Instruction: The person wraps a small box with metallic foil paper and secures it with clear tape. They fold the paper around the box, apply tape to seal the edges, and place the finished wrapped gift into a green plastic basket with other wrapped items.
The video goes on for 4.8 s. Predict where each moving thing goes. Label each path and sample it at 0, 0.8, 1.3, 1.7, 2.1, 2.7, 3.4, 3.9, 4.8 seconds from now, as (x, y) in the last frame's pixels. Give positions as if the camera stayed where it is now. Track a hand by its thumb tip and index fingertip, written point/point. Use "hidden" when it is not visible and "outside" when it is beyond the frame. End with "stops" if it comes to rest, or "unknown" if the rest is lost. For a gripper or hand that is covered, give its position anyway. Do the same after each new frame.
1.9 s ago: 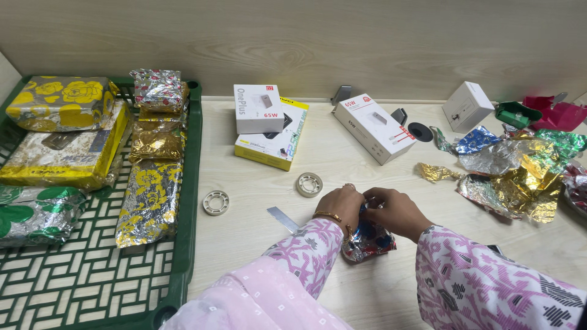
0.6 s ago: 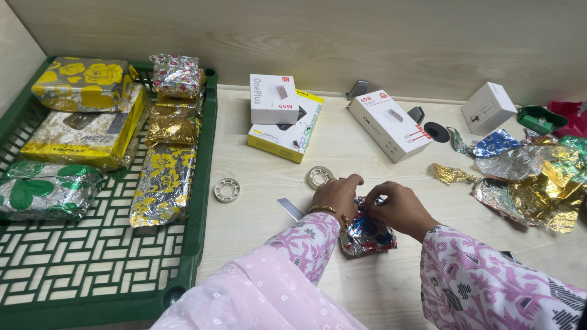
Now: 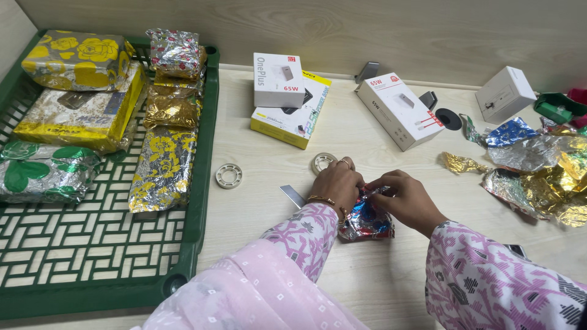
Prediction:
small box in red, blue and silver foil: (367, 216) (367, 213) (366, 212) (366, 212) (363, 212) (362, 212) (364, 207) (367, 202) (364, 194)
left hand: (355, 187)/(360, 187) (360, 206)/(355, 197) (359, 205)/(354, 194) (360, 205)/(353, 193) (358, 204)/(351, 193) (357, 203)/(354, 191) (360, 201)/(350, 185) (360, 196)/(355, 183) (363, 223)/(353, 179)
right hand: (372, 198)/(369, 190) (399, 192)/(391, 178) (392, 190)/(387, 189) (387, 189)/(384, 189) (374, 192)/(376, 189) (367, 197)/(373, 195) (370, 195)/(374, 180) (369, 195)/(362, 182) (362, 202)/(362, 183)

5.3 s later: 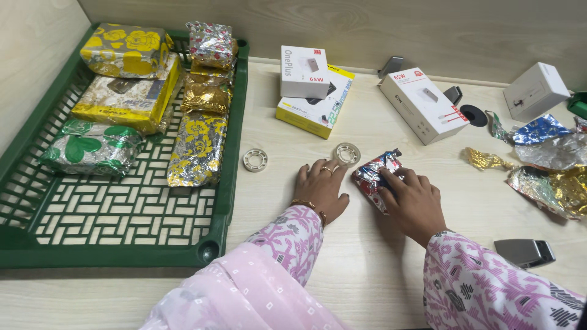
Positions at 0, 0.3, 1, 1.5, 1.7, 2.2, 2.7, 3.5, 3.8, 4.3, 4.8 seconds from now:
small box in red, blue and silver foil: (380, 182) (395, 170) (402, 165) stops
clear tape roll: (347, 154) (347, 154) (342, 156) (343, 154) (343, 153) (336, 154) (333, 158) (326, 165) (342, 169) stops
left hand: (344, 198)/(343, 168) (320, 193)/(319, 172) (308, 180)/(306, 162) (328, 172)/(321, 148) (333, 166)/(324, 139) (327, 154)/(324, 157) (341, 164)/(331, 166) (315, 157)/(311, 165) (317, 169)/(311, 173) (316, 181)/(308, 167) (314, 186)/(310, 167)
right hand: (382, 192)/(384, 169) (393, 176)/(400, 158) (351, 175)/(349, 152) (350, 169)/(347, 159) (350, 166)/(347, 157) (343, 166)/(341, 159) (343, 169)/(346, 169) (331, 171)/(339, 174) (334, 178)/(347, 173) (321, 211)/(334, 200) (327, 208)/(336, 193)

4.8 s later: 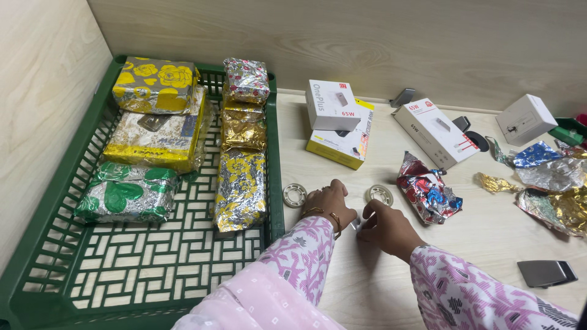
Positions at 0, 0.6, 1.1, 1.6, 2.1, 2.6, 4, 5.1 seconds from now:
metal cutter blade: (358, 223) (357, 225) (356, 224) (382, 207) (365, 198) (359, 203) hidden (363, 226)
left hand: (351, 215)/(342, 194) (350, 216)/(341, 193) (350, 216)/(339, 194) (347, 201)/(337, 193) (345, 199)/(339, 193) (349, 199)/(344, 197) (378, 172)/(370, 173) (378, 186)/(368, 183)
right hand: (362, 236)/(368, 220) (360, 235)/(368, 217) (362, 236)/(362, 231) (388, 214)/(384, 218) (369, 211)/(373, 214) (364, 213)/(370, 213) (361, 212)/(368, 215) (401, 194)/(384, 195)

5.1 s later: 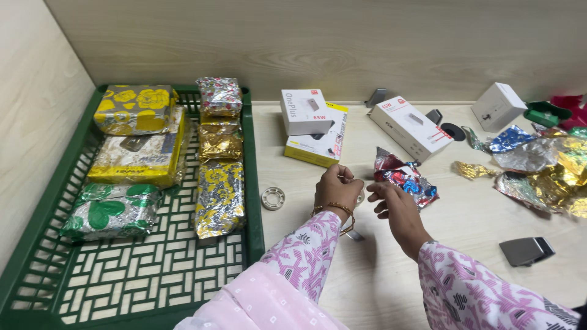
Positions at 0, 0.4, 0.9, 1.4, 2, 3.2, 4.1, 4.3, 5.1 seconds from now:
small box in red, blue and silver foil: (406, 182) (406, 182) (406, 182) (406, 182) (400, 188) (406, 192) stops
left hand: (361, 182)/(351, 181) (399, 183)/(389, 180) (427, 167)/(413, 164) (428, 171)/(415, 160) (374, 177)/(359, 152) (393, 184)/(396, 180) (396, 185)/(398, 175) (399, 185)/(400, 179) (401, 182)/(405, 173)
right hand: (383, 189)/(369, 191) (410, 194)/(404, 194) (447, 166)/(432, 166) (430, 162)/(423, 168) (429, 167)/(422, 169) (425, 172)/(420, 175) (424, 164)/(421, 174) (424, 164)/(419, 170) (416, 167)/(412, 173)

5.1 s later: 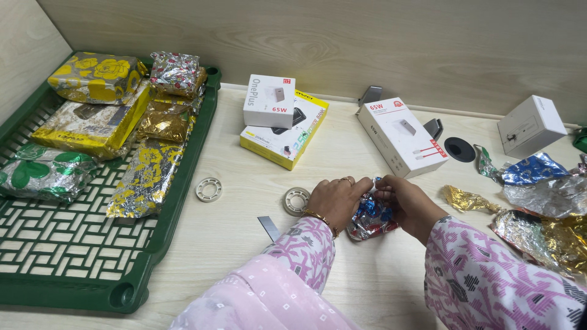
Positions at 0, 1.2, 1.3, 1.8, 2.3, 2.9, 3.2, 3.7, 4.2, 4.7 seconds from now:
left hand: (357, 195)/(364, 187) (365, 184)/(365, 181) (364, 183)/(364, 180) (362, 178)/(363, 175) (361, 170)/(357, 168) (363, 175)/(359, 171) (358, 178)/(353, 169) (357, 192)/(357, 185) (357, 201)/(357, 194) (357, 206)/(357, 199)
right hand: (382, 181)/(377, 187) (379, 183)/(374, 191) (379, 182)/(374, 190) (378, 185)/(376, 185) (383, 180)/(374, 189) (370, 179)/(368, 186) (374, 184)/(371, 190) (367, 182)/(366, 193) stops

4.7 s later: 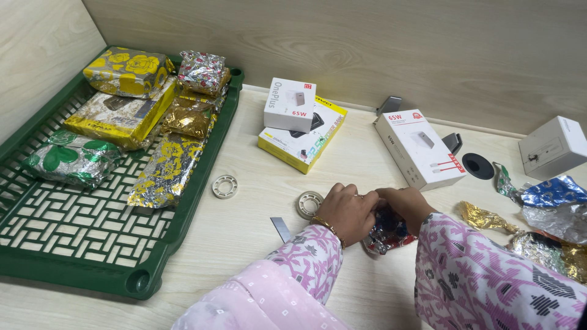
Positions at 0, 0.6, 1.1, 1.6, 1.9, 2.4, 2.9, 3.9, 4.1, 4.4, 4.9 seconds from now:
small box in red, blue and silver foil: (387, 228) (389, 227) (387, 221) (389, 221) (383, 220) (385, 222) (389, 220) (374, 196) (369, 190) (361, 189) (364, 203)
left hand: (369, 214)/(369, 206) (367, 215)/(368, 208) (362, 196)/(361, 187) (370, 194)/(363, 189) (366, 193)/(365, 192) (362, 192)/(359, 198) (366, 201)/(358, 199) (358, 195)/(348, 179) (352, 190)/(345, 158) (345, 183)/(345, 152) (343, 174)/(344, 171)
right hand: (377, 192)/(379, 204) (375, 194)/(377, 205) (381, 202)/(381, 208) (381, 208)/(389, 205) (381, 213)/(390, 207) (386, 217)/(399, 206) (424, 202)/(425, 197) (401, 204)/(398, 190) (399, 190)/(392, 178) (391, 186)/(383, 175) (394, 193)/(389, 195)

